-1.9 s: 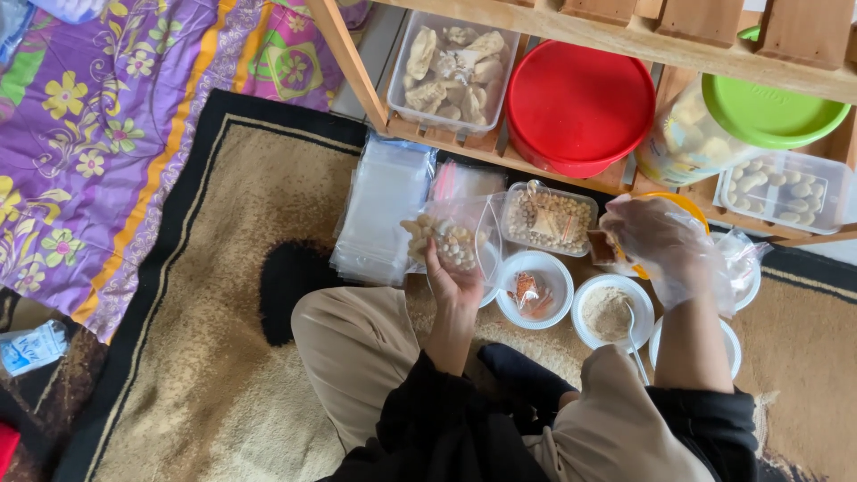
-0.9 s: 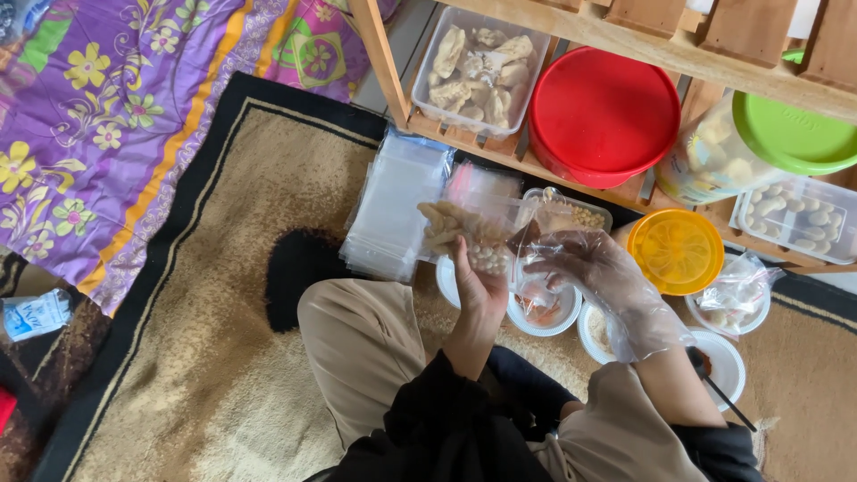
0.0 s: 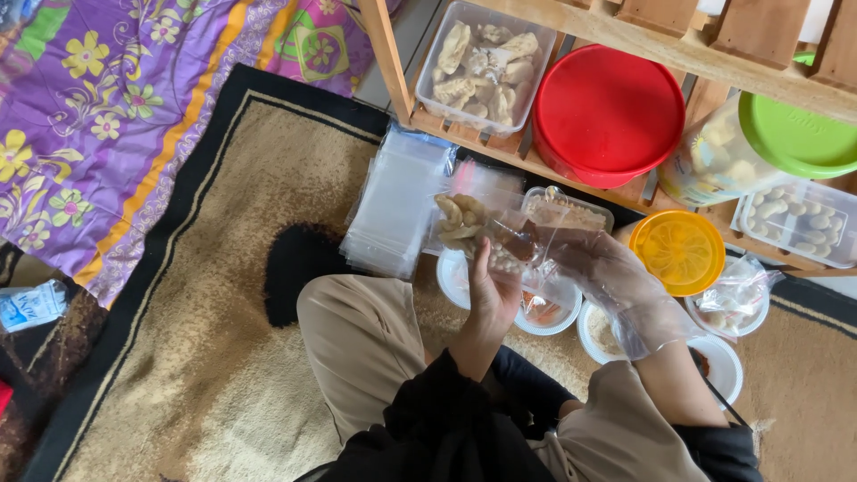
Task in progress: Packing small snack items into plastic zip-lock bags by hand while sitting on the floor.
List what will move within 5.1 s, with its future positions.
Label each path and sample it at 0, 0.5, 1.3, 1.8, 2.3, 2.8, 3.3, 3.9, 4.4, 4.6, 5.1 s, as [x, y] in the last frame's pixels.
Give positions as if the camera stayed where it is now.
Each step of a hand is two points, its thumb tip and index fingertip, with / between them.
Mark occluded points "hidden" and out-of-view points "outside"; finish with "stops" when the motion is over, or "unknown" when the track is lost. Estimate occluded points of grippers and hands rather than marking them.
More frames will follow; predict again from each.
large clear zip-lock bag of snacks: [493, 238] [498, 235] [504, 240] [496, 236] [506, 239] [504, 235] [480, 225] [481, 223] [443, 230] [450, 232] [442, 232]
small sachet of red chili powder: [520, 242] [519, 239] [527, 239] [523, 241] [524, 247] [517, 235] [483, 219] [482, 219] [441, 223] stops
left hand: [487, 241]/[488, 241] [500, 241]/[500, 229] [519, 264]/[518, 241] [466, 235]/[475, 217] [462, 231]/[467, 213] [464, 232]/[469, 212] [487, 222]/[446, 217] [483, 229]/[470, 219] [433, 218]/[439, 219] [437, 219]/[444, 221] [433, 229]/[442, 231]
right hand: [551, 254]/[526, 239] [551, 244]/[536, 238] [538, 240]/[532, 236] [549, 256]/[541, 245] [542, 256]/[538, 241] [545, 251]/[534, 221] [584, 252]/[559, 210] [532, 256]/[507, 222] [592, 233]/[586, 220] [565, 244]/[582, 216] [569, 225]/[567, 219]

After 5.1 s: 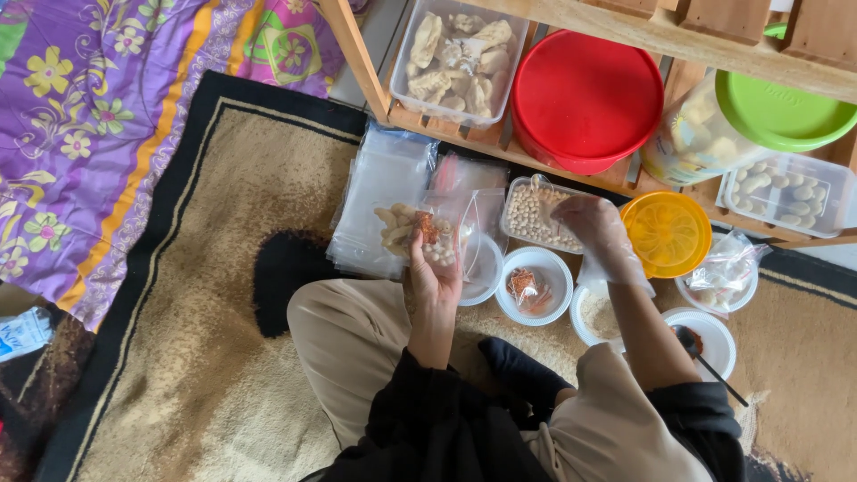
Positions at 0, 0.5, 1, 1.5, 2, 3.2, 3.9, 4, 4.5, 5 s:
large clear zip-lock bag of snacks: [428, 233] [430, 235] [437, 236] [439, 239] [449, 238] [480, 244] [488, 248] [488, 247] [488, 245] [495, 252]
small sachet of red chili powder: [426, 226] [427, 230] [435, 231] [442, 234] [455, 231] [481, 241] [489, 245] [490, 245] hidden hidden
small sachet of beige seasoning powder: [560, 214] [566, 240] [557, 233] [534, 243] [522, 230] [500, 250] stops
left hand: [419, 231]/[428, 231] [419, 236]/[427, 238] [423, 224]/[432, 227] [429, 227]/[432, 225] [442, 232]/[430, 227] [429, 240]/[438, 225] [445, 242]/[445, 225] [445, 242]/[445, 225] [450, 242]/[445, 225] [457, 248]/[447, 233]
right hand: [556, 217]/[553, 212] [561, 224]/[554, 224] [557, 239]/[562, 230] [550, 250]/[544, 237] [539, 231]/[541, 213] [550, 265]/[512, 219] [531, 250]/[512, 229] [528, 250]/[511, 232] [527, 249]/[520, 247] [526, 246]/[523, 249]

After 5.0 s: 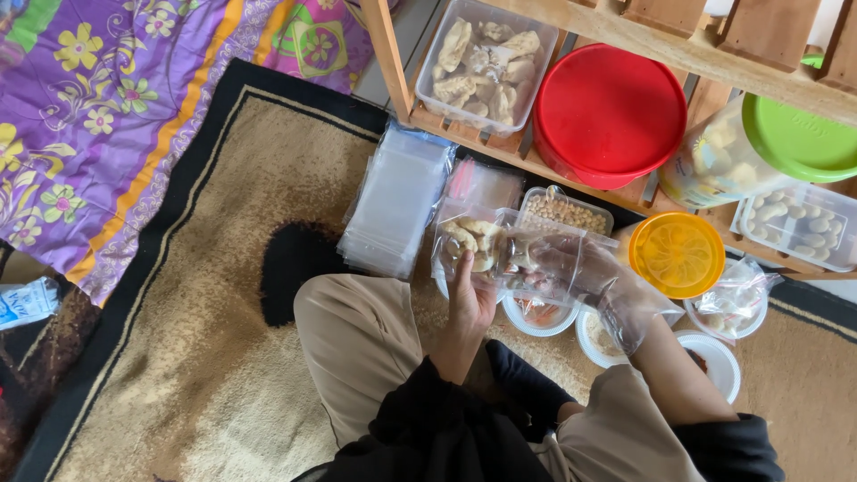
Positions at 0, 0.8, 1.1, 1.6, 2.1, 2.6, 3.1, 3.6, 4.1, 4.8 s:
large clear zip-lock bag of snacks: [509, 253] [506, 254] [522, 260] [518, 251] [521, 247] [501, 248] [476, 237] [558, 227] [563, 241] [571, 248]
small sachet of red chili powder: hidden hidden hidden hidden hidden hidden [463, 238] [547, 240] hidden hidden
small sachet of beige seasoning powder: [521, 250] [510, 245] hidden hidden hidden [506, 231] [473, 220] [547, 216] [543, 244] hidden
left hand: [471, 246]/[461, 231] [454, 224]/[472, 219] [473, 226]/[478, 222] [471, 222]/[483, 217] [477, 220]/[493, 217] [460, 217]/[478, 214] [443, 236]/[446, 220] [414, 287]/[450, 222] [506, 282]/[473, 211] [561, 248]/[560, 236]
right hand: [541, 249]/[537, 252] [558, 271]/[541, 258] [542, 318]/[516, 267] [529, 293]/[517, 250] [536, 291]/[514, 241] [548, 338]/[532, 282] [549, 290]/[583, 233] [617, 264]/[633, 238] [620, 272]/[616, 258] [629, 263]/[645, 239]

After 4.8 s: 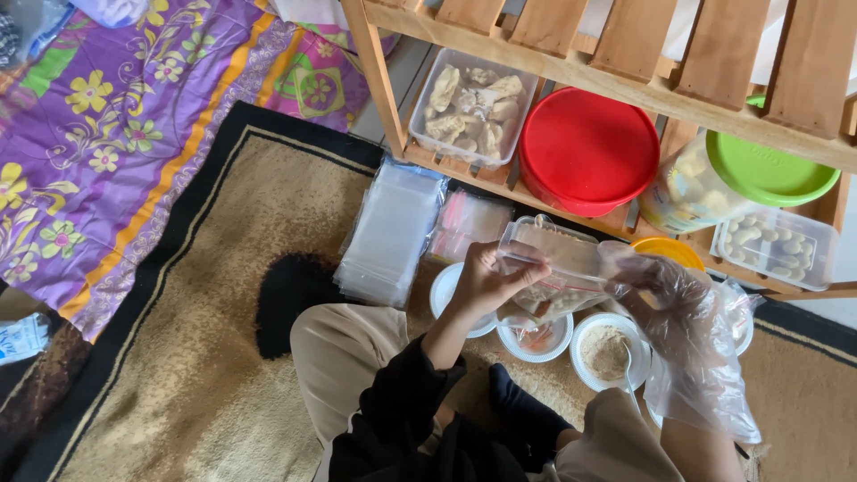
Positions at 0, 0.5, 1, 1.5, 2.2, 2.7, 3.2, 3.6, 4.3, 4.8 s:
large clear zip-lock bag of snacks: [556, 274] [558, 280] [553, 287] [567, 296] [565, 303] [570, 315] [567, 304] stops
left hand: [546, 274]/[544, 263] [544, 277]/[543, 263] [542, 292]/[540, 280] [559, 300]/[558, 287] [569, 318]/[563, 302] [567, 323]/[568, 311] [561, 318]/[562, 303] [572, 317]/[577, 299] stops
right hand: [611, 288]/[624, 264] [609, 280]/[614, 277] [597, 311]/[610, 283] [596, 305]/[594, 304] [584, 320]/[589, 306] [583, 318]/[590, 298] [597, 320]/[606, 292] [584, 315]/[590, 309] [591, 301]/[591, 304] [584, 302]/[590, 302]

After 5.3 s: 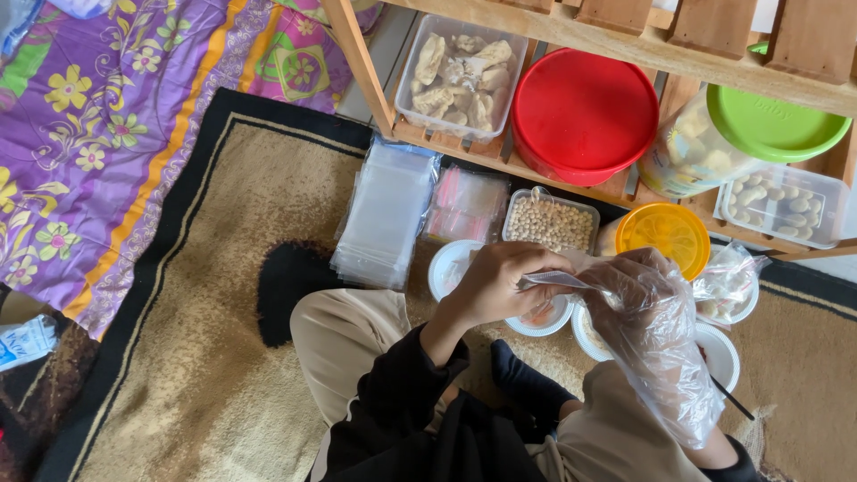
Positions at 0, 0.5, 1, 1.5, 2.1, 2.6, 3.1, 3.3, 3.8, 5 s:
large clear zip-lock bag of snacks: [568, 280] [567, 279] [568, 280] [566, 282] [560, 280] [557, 281] [556, 285] [557, 282] [556, 288] [579, 229]
left hand: [567, 287]/[570, 269] [562, 284]/[563, 271] [564, 288]/[572, 273] [563, 292]/[568, 281] [553, 289]/[560, 279] [548, 290]/[555, 284] [537, 284]/[544, 280] [539, 279]/[547, 277] [541, 271]/[553, 277] [559, 294]/[545, 249]
right hand: [582, 275]/[584, 274] [588, 272]/[588, 276] [596, 276]/[589, 276] [592, 280]/[583, 285] [586, 285]/[581, 290] [589, 284]/[584, 290] [588, 284]/[580, 289] [593, 282]/[583, 285] [578, 272]/[572, 285] [688, 278]/outside

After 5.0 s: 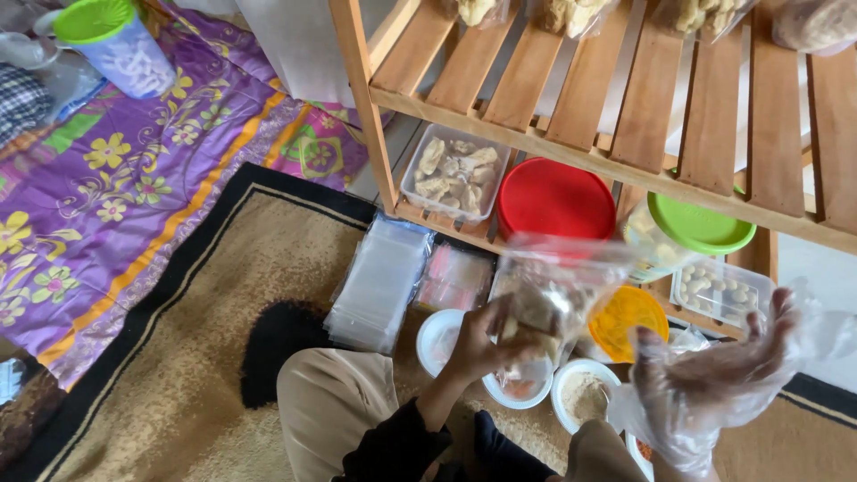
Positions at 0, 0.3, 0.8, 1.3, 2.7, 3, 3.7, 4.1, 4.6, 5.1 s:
large clear zip-lock bag of snacks: [552, 295] [552, 232] [585, 137] outside hidden hidden hidden hidden hidden hidden
small sachet of beige seasoning powder: [534, 308] [525, 241] [556, 151] outside hidden hidden hidden hidden hidden hidden
small empty clear zip bag: hidden hidden [448, 342] [448, 342] [448, 342] [448, 342] [451, 341] [464, 325] [474, 340] [443, 340]
left hand: [536, 350]/[524, 310] [518, 283]/[517, 270] [453, 245]/[443, 182] [277, 313]/[297, 296] [299, 302]/[308, 290] [331, 304]/[331, 295] [453, 339]/[430, 337] [455, 323]/[453, 328] [454, 338]/[453, 346] [409, 340]/[412, 350]
right hand: [630, 324]/[755, 283] [546, 313]/[545, 259] [603, 169]/[572, 168] [672, 20]/outside unknown

